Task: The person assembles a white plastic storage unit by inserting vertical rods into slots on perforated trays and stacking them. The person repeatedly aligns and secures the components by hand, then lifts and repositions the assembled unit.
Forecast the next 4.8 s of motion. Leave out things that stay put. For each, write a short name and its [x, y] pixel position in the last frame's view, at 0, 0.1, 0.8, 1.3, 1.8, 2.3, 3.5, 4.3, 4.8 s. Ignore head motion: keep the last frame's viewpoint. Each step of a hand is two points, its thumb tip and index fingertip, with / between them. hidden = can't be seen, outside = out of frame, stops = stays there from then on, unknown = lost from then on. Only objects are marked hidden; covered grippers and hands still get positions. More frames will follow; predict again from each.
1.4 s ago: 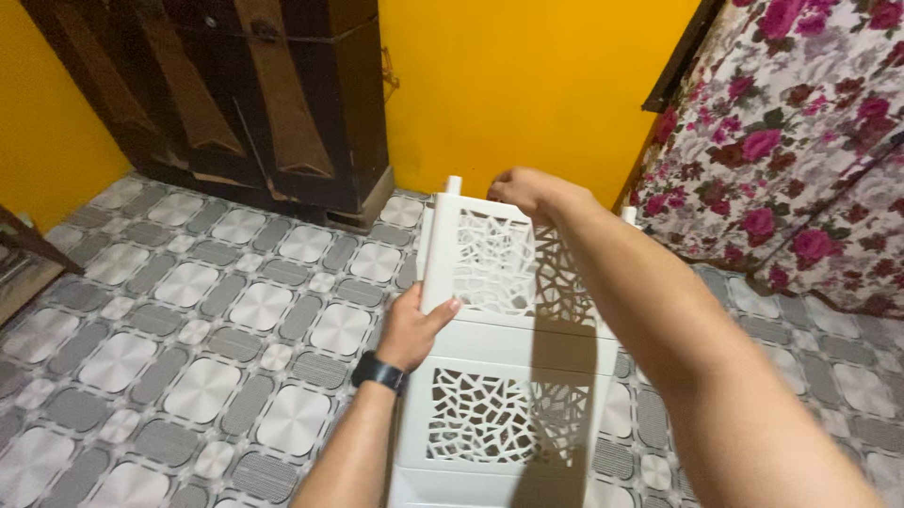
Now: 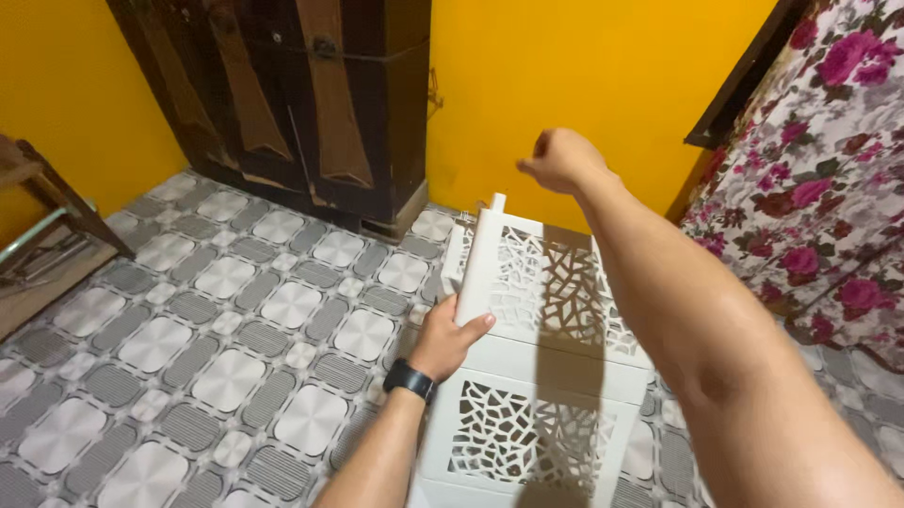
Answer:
white perforated plastic storage unit: [537, 370] [535, 366] [541, 363] [534, 361] [544, 363] [537, 353] [535, 351] [532, 350] [541, 362]
right hand: [518, 190]/[530, 180] [515, 200]/[529, 194] [578, 201]/[588, 198] [603, 225]/[608, 187] [494, 197]/[524, 225] [536, 201]/[559, 201] [568, 252]/[588, 235] [573, 252]/[595, 236] [478, 230]/[518, 205]

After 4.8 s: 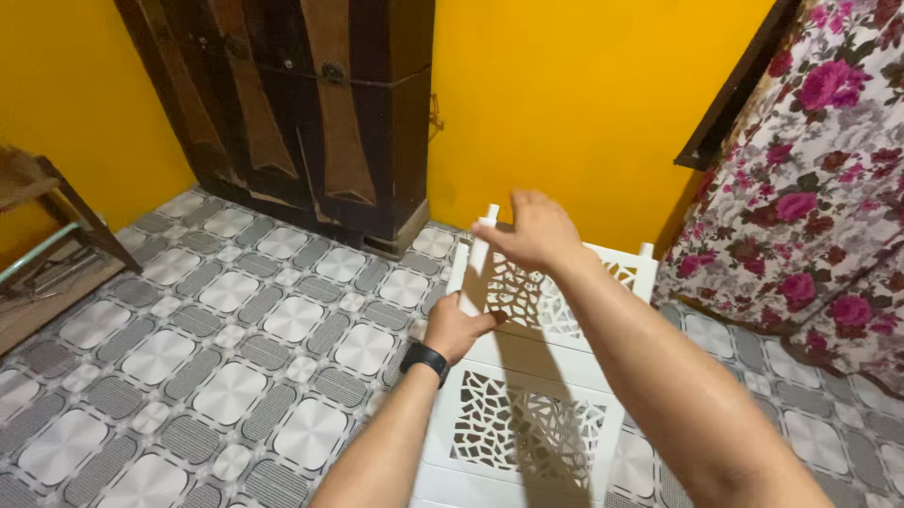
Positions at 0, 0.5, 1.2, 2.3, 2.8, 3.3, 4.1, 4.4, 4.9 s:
white perforated plastic storage unit: [537, 367] [535, 362] [536, 363] [532, 363] [522, 358] [506, 362] [508, 366] [502, 372] [511, 371]
left hand: [499, 318]/[485, 306] [499, 316]/[485, 305] [494, 315]/[482, 305] [489, 316]/[478, 308] [477, 312]/[467, 301] [454, 299]/[445, 289] [451, 253]/[436, 270] [438, 272]/[436, 278] [448, 297]/[444, 294]
right hand: [476, 240]/[514, 217] [503, 251]/[541, 236] [560, 244]/[598, 248] [484, 246]/[522, 240] [628, 272]/[609, 277] [606, 279]/[587, 285] [596, 318]/[582, 312] [585, 329]/[572, 319] [603, 325]/[579, 319]

